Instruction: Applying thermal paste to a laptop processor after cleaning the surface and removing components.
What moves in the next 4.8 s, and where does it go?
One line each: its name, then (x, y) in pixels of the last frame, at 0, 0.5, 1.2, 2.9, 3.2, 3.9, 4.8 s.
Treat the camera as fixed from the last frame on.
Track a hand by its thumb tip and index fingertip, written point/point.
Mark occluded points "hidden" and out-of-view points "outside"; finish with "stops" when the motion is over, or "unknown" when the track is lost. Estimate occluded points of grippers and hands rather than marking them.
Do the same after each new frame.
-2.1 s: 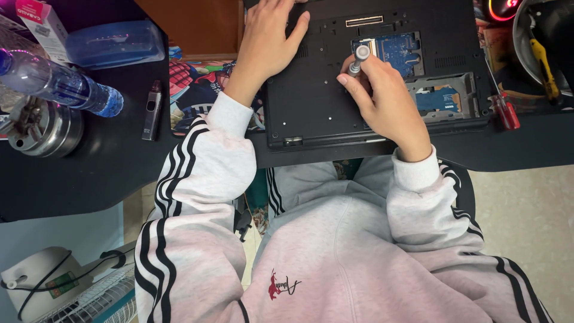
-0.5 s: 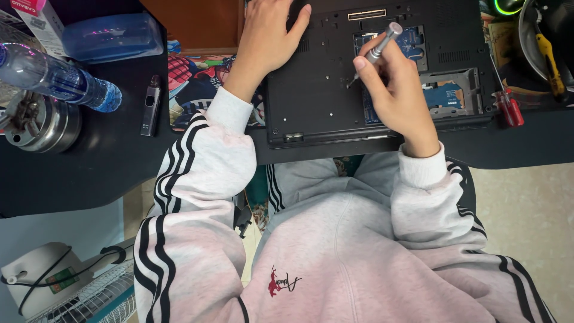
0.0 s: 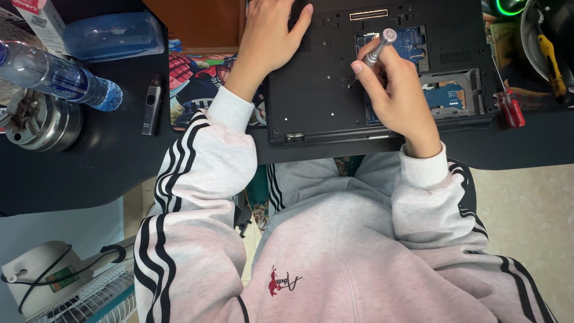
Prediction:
silver precision screwdriver: (372, 57) (373, 57) (373, 57) (375, 56) (367, 58) (361, 57) (361, 60)
left hand: (306, 8)/outside (306, 8)/outside (306, 8)/outside (306, 8)/outside (307, 8)/outside (337, 63)/(339, 58) (306, 6)/outside
right hand: (356, 65)/(359, 69) (356, 65)/(358, 70) (357, 65)/(358, 68) (357, 63)/(359, 65) (350, 65)/(354, 69) (345, 69)/(361, 79) (346, 70)/(350, 74)

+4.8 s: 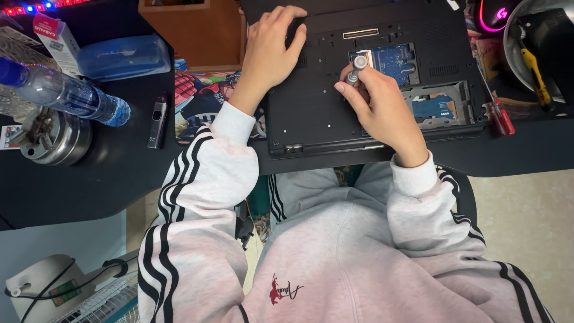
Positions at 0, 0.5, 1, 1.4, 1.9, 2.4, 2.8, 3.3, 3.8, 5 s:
silver precision screwdriver: (353, 75) (353, 75) (353, 76) (354, 76) (354, 75) (354, 76) (354, 76) (354, 76) (355, 76) (364, 71)

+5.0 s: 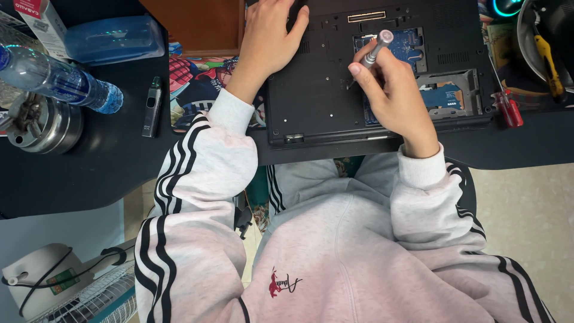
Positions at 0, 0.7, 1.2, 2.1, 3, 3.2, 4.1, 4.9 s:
left hand: (303, 9)/outside (302, 10)/outside (319, 17)/(326, 6) (300, 7)/outside stops

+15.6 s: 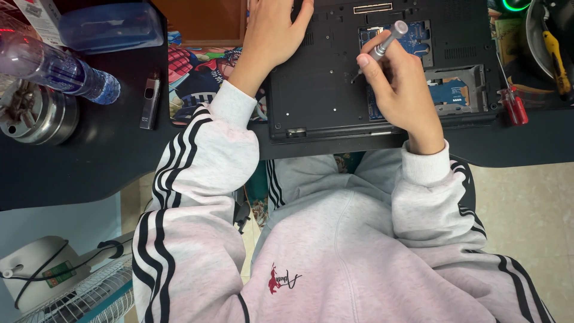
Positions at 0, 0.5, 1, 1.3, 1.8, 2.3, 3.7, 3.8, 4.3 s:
right hand: (361, 58)/(362, 62) (367, 52)/(367, 58) (361, 56)/(366, 63) (356, 59)/(377, 74) (356, 58)/(368, 70) stops

